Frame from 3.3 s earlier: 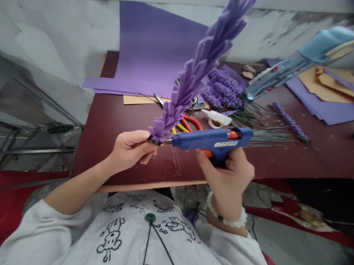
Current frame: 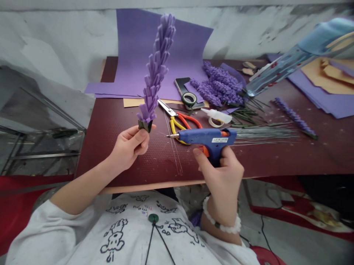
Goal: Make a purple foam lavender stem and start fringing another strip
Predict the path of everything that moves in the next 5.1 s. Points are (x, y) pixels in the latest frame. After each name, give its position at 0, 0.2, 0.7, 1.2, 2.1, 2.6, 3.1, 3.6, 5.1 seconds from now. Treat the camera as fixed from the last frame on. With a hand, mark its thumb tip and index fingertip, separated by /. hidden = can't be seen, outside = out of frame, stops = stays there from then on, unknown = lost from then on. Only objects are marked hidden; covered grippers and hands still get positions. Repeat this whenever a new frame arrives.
purple foam lavender stem: (156, 74) (156, 72) (156, 76) (171, 81) (152, 79) (166, 84) (164, 82) (135, 79) hidden
blue hot glue gun: (210, 139) (208, 141) (229, 148) (233, 153) stops
left hand: (150, 131)/(155, 128) (149, 130)/(154, 126) (149, 130)/(151, 130) (155, 135)/(155, 134) (148, 125)/(151, 125) (150, 127)/(153, 129) (148, 126)/(151, 129) (150, 130)/(151, 122) (157, 140)/(160, 140)
right hand: (194, 151)/(206, 157) (196, 152)/(208, 160) (221, 153)/(234, 162) (148, 158)/(151, 143) (230, 137)/(237, 139) (150, 142)/(147, 143) (191, 141)/(188, 133) (148, 155)/(152, 156) (264, 120)/(256, 122)

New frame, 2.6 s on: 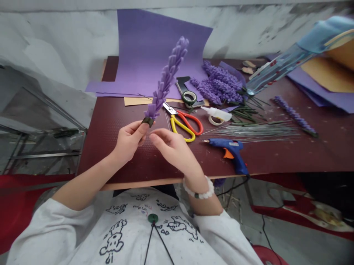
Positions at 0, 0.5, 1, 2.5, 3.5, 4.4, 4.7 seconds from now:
purple foam lavender stem: (166, 81) (164, 79) (136, 76) hidden hidden hidden hidden
blue hot glue gun: (231, 148) (231, 148) (231, 148) (231, 148) (229, 146) (257, 138) (258, 141)
left hand: (151, 124)/(154, 126) (148, 123)/(152, 126) (151, 126)/(152, 119) (157, 137)/(161, 137) (160, 140)/(163, 139) (135, 109)/(134, 98) (137, 100)/(136, 87)
right hand: (150, 138)/(148, 140) (191, 138)/(188, 129) (148, 151)/(152, 153) (264, 118)/(256, 119) (220, 151)/(244, 140) (252, 139)/(276, 135) (182, 130)/(179, 129)

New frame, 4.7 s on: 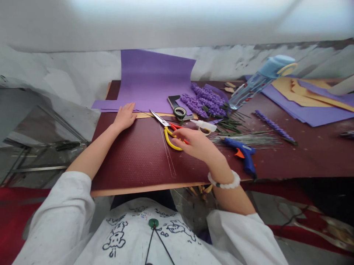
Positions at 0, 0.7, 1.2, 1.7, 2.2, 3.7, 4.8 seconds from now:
long purple foam strip: (136, 107) (134, 106) (137, 106) (153, 86) (160, 62) (153, 152) (155, 153)
small white glue bottle: (206, 126) (206, 126) (206, 126) (206, 126) (206, 126) (206, 126) (117, 146)
left hand: (136, 115)/(136, 105) (131, 109)/(132, 103) (127, 100)/(130, 102) (139, 73)/(145, 69) (149, 32)/(158, 23) (129, 178)/(130, 163) (98, 177)/(101, 172)
right hand: (173, 140)/(172, 138) (161, 135)/(162, 130) (162, 134)/(163, 131) (166, 130)/(167, 127) (169, 129)/(169, 128) (209, 123)/(218, 110) (114, 146)/(117, 142)

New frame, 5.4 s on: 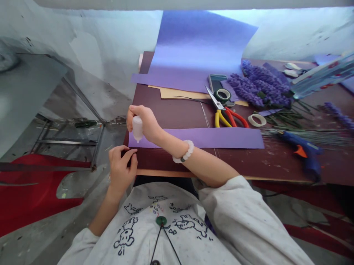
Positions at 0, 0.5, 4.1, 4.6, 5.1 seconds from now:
small white glue bottle: (137, 128) (128, 134) (215, 131) (239, 130) (265, 127)
right hand: (127, 104)/(134, 123) (118, 106)/(123, 130) (214, 104)/(217, 126) (242, 102)/(249, 122) (267, 102)/(278, 117)

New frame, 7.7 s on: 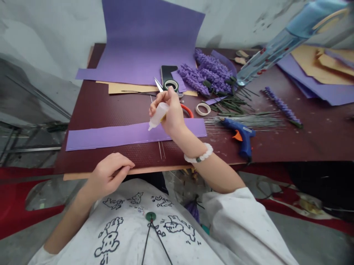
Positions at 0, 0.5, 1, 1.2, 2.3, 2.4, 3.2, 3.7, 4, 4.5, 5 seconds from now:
long purple foam strip: (138, 133) (138, 133) (138, 133) (138, 133) (139, 134) (138, 134) (142, 136) (136, 137) (126, 140) (118, 140) (118, 140)
small white glue bottle: (159, 115) (144, 111) (217, 113) (235, 123) (211, 134) stops
left hand: (127, 167)/(134, 167) (108, 172)/(115, 172) (59, 144)/(65, 141) (68, 137)/(70, 132) (72, 137)/(73, 136) (73, 137)/(73, 137) (68, 134)/(67, 129) (105, 133)/(102, 127) (115, 137)/(113, 131) (110, 135)/(109, 129) (110, 135)/(108, 129)
right hand: (167, 80)/(161, 100) (150, 96)/(147, 97) (241, 116)/(230, 117) (235, 132)/(235, 123) (237, 148)/(290, 130) (242, 146)/(269, 131) (200, 127)/(202, 117) (145, 129)/(148, 114) (121, 134)/(121, 121) (107, 137)/(108, 124) (106, 138)/(108, 125)

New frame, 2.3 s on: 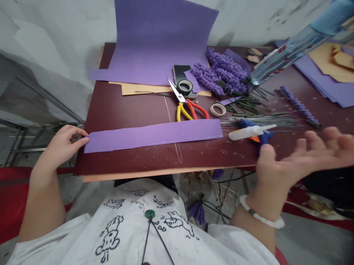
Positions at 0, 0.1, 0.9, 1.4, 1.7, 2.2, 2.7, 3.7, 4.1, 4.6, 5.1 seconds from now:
long purple foam strip: (155, 135) (155, 134) (155, 136) (152, 138) (142, 141) (135, 140) (135, 141) (139, 140) (154, 137) (150, 144) (150, 138)
left hand: (88, 138)/(88, 137) (88, 138)/(87, 138) (85, 135)/(83, 130) (128, 134)/(125, 128) (138, 138)/(135, 132) (133, 136)/(131, 130) (134, 136)/(130, 130) (83, 130)/(80, 125) (80, 142)/(83, 133) (82, 148)/(80, 148) (78, 155)/(78, 153)
right hand: (260, 149)/(326, 131) (269, 147)/(303, 132) (218, 127)/(219, 117) (170, 130)/(171, 115) (144, 136)/(144, 122) (131, 139)/(132, 125) (131, 139)/(132, 126) (187, 127)/(184, 117) (224, 124)/(223, 122) (151, 140)/(148, 139) (150, 133)/(151, 138)

